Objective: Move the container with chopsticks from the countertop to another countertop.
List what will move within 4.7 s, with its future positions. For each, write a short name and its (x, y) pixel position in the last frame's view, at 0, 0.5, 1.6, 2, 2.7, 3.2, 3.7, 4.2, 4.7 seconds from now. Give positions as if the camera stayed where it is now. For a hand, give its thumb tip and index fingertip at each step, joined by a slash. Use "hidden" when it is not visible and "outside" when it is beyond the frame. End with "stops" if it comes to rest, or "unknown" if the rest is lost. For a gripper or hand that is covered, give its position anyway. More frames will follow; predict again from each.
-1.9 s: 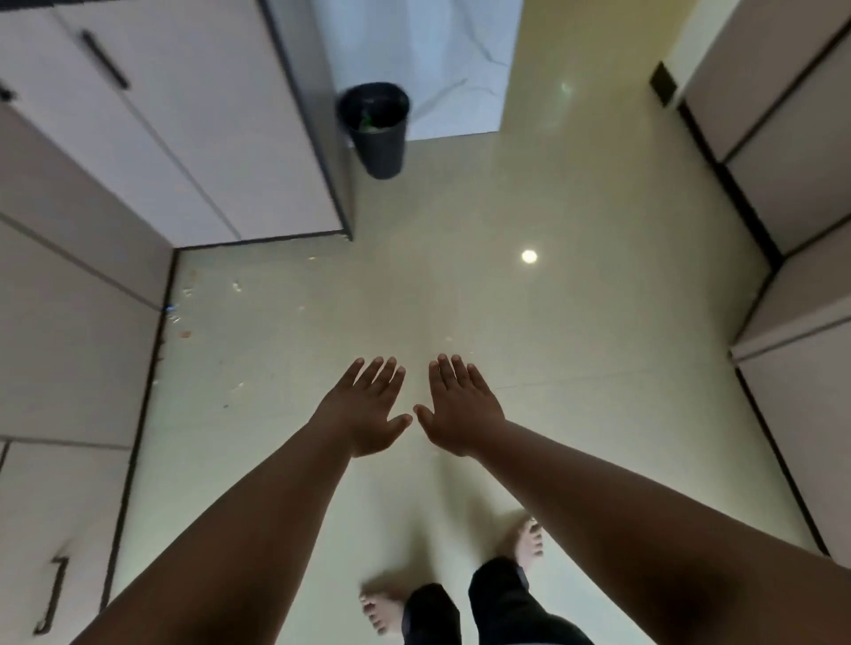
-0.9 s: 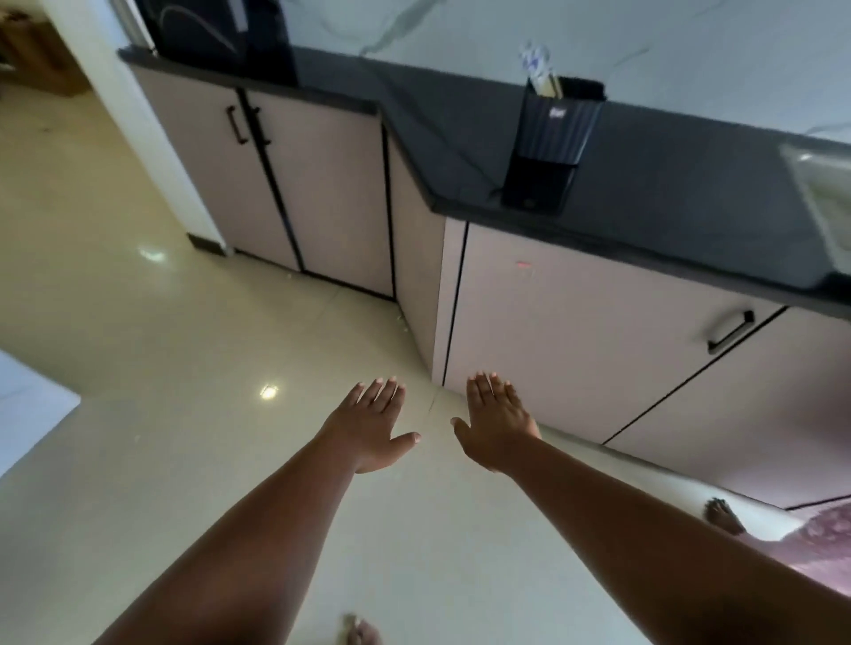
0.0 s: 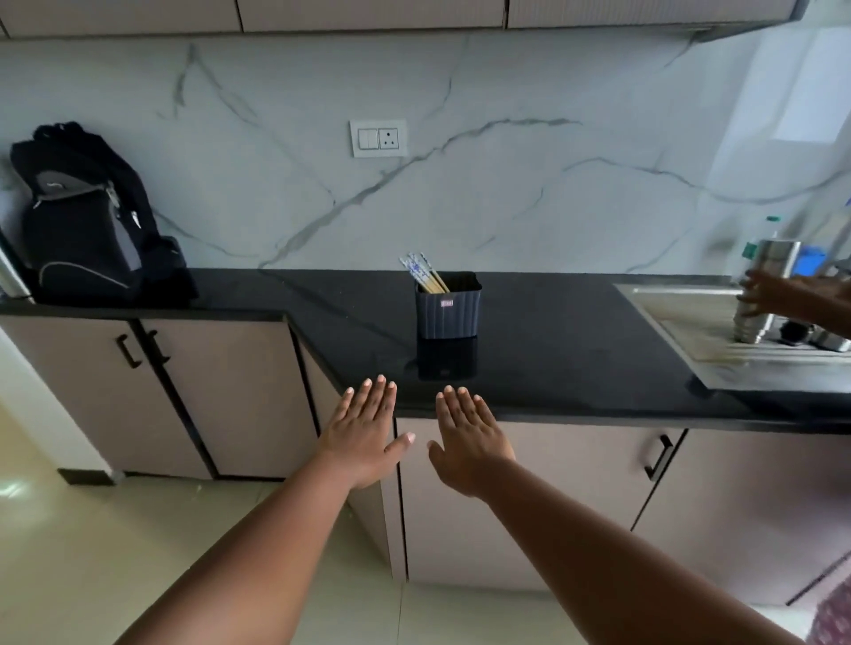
dark ribbed chopstick container: (448, 307) (448, 307) (448, 307) (450, 305) (421, 315) (327, 376) outside hidden hidden
left hand: (410, 429)/(389, 378) (433, 343)/(407, 307) (395, 282)/(383, 289) (405, 292)/(417, 299) (379, 309)/(398, 308) (273, 386)/(290, 376) outside unknown
right hand: (430, 436)/(442, 388) (458, 334)/(466, 298) (481, 263)/(478, 272) (473, 276)/(457, 292) (433, 281)/(413, 299) (332, 323)/(309, 352) outside unknown

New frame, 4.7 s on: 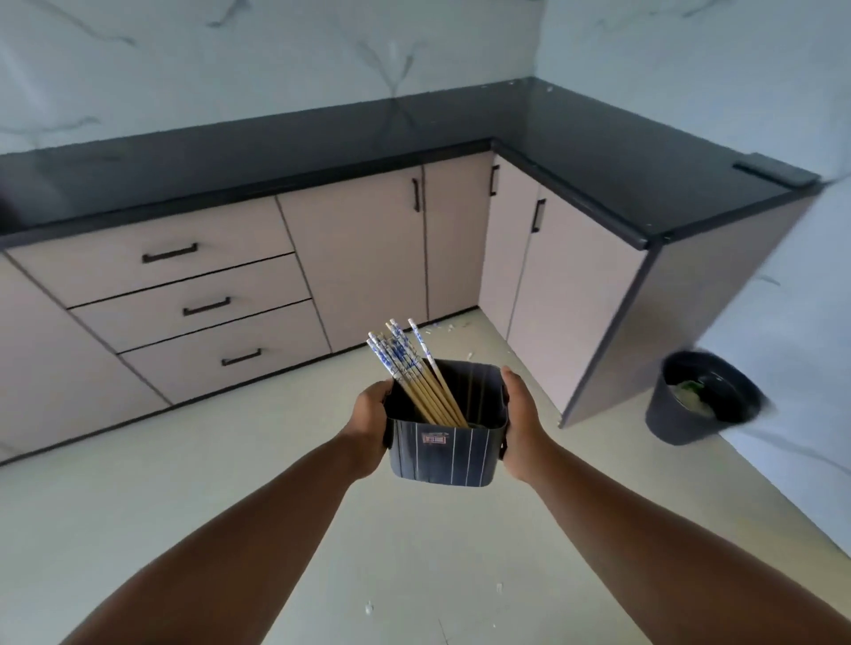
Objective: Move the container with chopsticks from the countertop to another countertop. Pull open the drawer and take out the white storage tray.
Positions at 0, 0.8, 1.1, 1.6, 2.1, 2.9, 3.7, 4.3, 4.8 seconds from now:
dark ribbed chopstick container: (447, 426) (303, 319) (259, 267) (229, 176) (183, 153) (169, 153) (162, 145) stops
left hand: (390, 388)/(423, 396) (245, 295)/(275, 301) (200, 241)/(229, 248) (172, 152)/(196, 158) (123, 123)/(151, 130) (122, 131)/(146, 133) (118, 144)/(118, 155) (163, 237)/(149, 222) (169, 265)/(165, 244)
right hand: (497, 372)/(470, 387) (326, 266)/(314, 289) (280, 216)/(269, 236) (240, 126)/(236, 148) (189, 104)/(189, 127) (177, 116)/(180, 137) (180, 124)/(200, 135) (182, 230)/(168, 204) (189, 255)/(183, 236)

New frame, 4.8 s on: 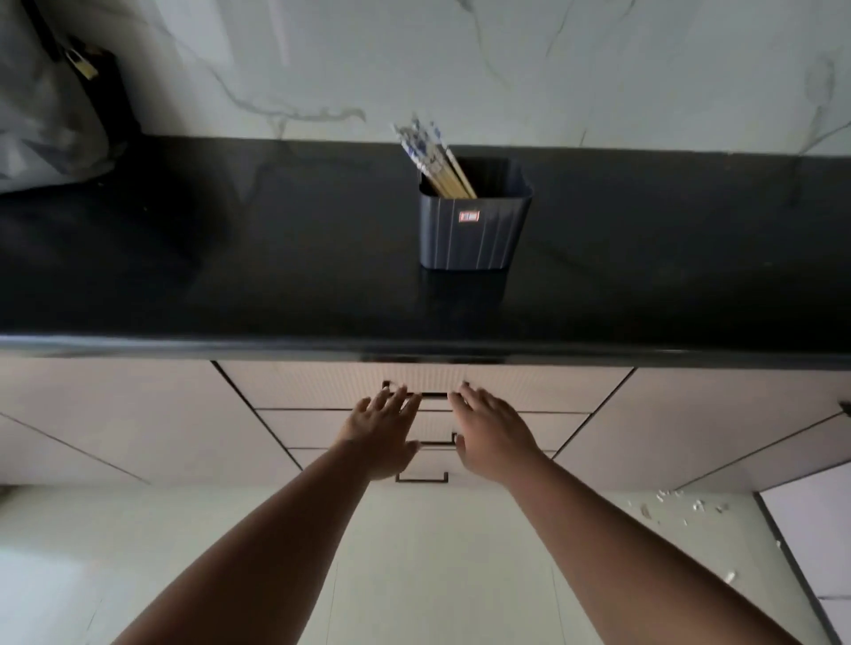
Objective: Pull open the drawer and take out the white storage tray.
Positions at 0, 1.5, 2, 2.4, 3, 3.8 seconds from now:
white slotted storage tray: hidden (424, 456) (424, 456) (424, 456) (424, 456) (418, 405)
left hand: (422, 438)/(418, 384) (387, 472)/(364, 407) (356, 510)/(342, 453) (358, 530)/(340, 446) (357, 511)/(329, 425) (348, 370)/(351, 383)
right hand: (460, 430)/(452, 382) (460, 464)/(469, 421) (521, 486)/(524, 452) (521, 519)/(516, 480) (513, 502)/(508, 467) (518, 402)/(519, 402)

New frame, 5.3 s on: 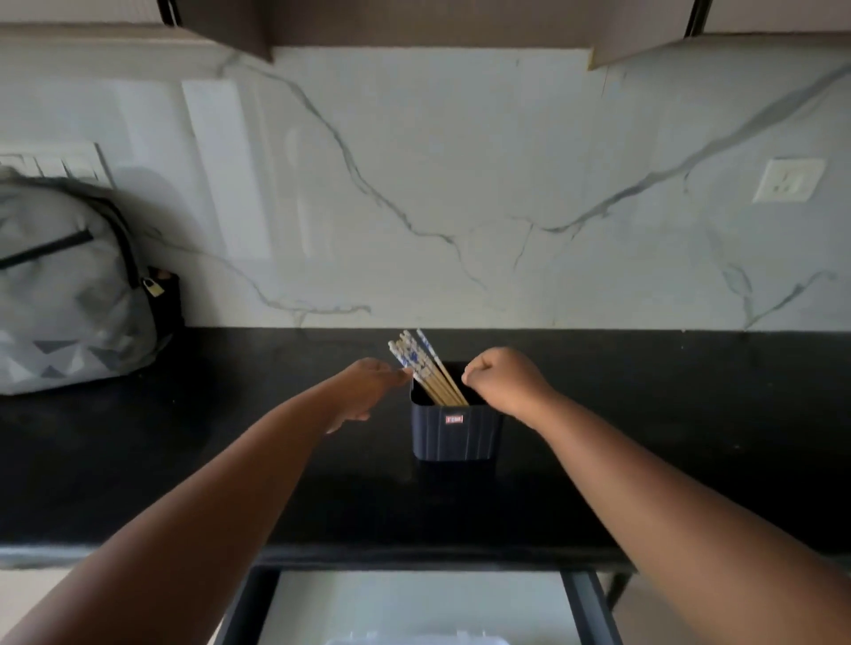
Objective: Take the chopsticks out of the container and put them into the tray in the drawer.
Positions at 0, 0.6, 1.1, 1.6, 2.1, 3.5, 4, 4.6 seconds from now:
dark ribbed chopstick container: (456, 416) (441, 424) (400, 470) (387, 478) stops
pair of blue-patterned wooden chopsticks: hidden hidden hidden hidden (394, 422) (381, 366) (396, 378) (392, 383)
left hand: (409, 373)/(405, 382) (409, 413)/(421, 397) (378, 458)/(364, 435) (370, 442)/(347, 414) (368, 445)/(353, 418) (376, 332)/(381, 328) (398, 339)/(405, 358) (396, 333)/(404, 354)
right hand: (476, 377)/(475, 384) (488, 411)/(482, 377) (464, 458)/(453, 416) (408, 419)/(415, 418) (396, 438)/(411, 443) (375, 374)/(374, 371) (392, 381)/(380, 380) (387, 390)/(382, 388)

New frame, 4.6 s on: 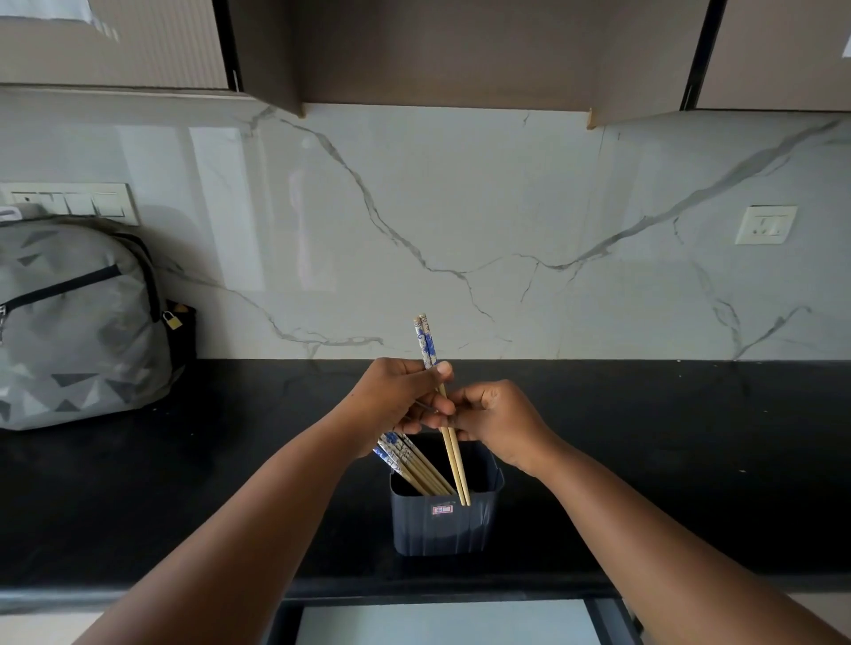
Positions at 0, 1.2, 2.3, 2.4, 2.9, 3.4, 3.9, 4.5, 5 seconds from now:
pair of blue-patterned wooden chopsticks: (444, 408) (470, 438) (447, 456) (447, 464) (447, 499) outside outside outside outside
left hand: (449, 362)/(452, 381) (472, 467)/(483, 455) (445, 370)/(447, 367) (444, 376)/(445, 372) (418, 391)/(416, 385) (354, 524)/(328, 477) (360, 528)/(328, 487) stops
right hand: (437, 415)/(436, 413) (463, 393)/(452, 399) (447, 487)/(443, 479) (447, 499)/(443, 490) (451, 532)/(446, 529) outside outside outside outside

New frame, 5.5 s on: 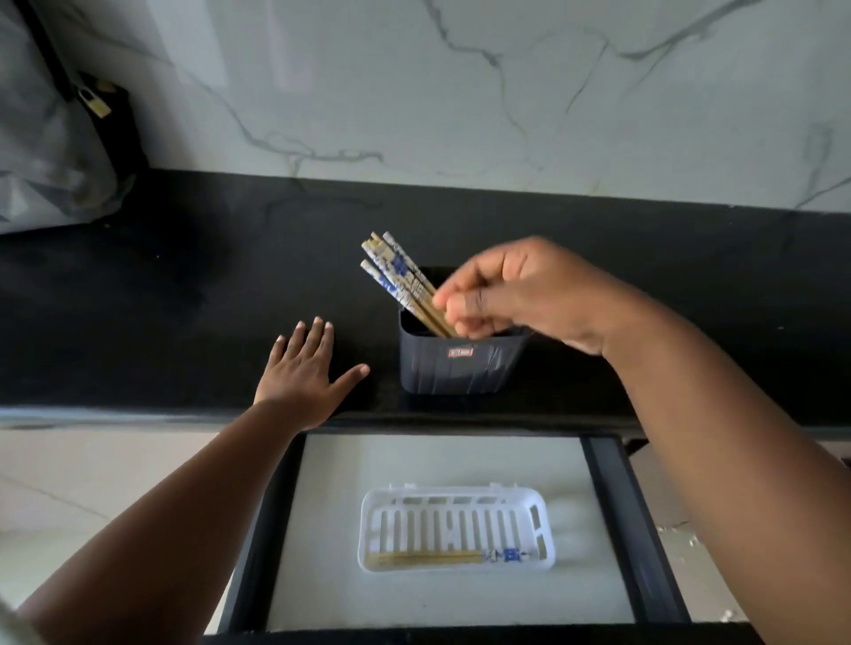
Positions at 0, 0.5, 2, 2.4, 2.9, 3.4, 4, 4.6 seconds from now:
pair of blue-patterned wooden chopsticks: hidden hidden (494, 169) (488, 175) (512, 236) (514, 244) (508, 234) (507, 248)
left hand: (363, 366)/(327, 321) (362, 367)/(325, 322) (541, 82)/(522, 122) (498, 98)/(502, 119) (535, 143)/(533, 167) (550, 160)/(538, 178) (533, 164)/(526, 168) (528, 174)/(518, 190)
right hand: (449, 313)/(438, 306) (439, 304)/(440, 303) (480, 156)/(472, 156) (549, 151)/(528, 130) (551, 220)/(512, 219) (546, 246)/(509, 232) (499, 215)/(509, 214) (496, 238)/(503, 231)

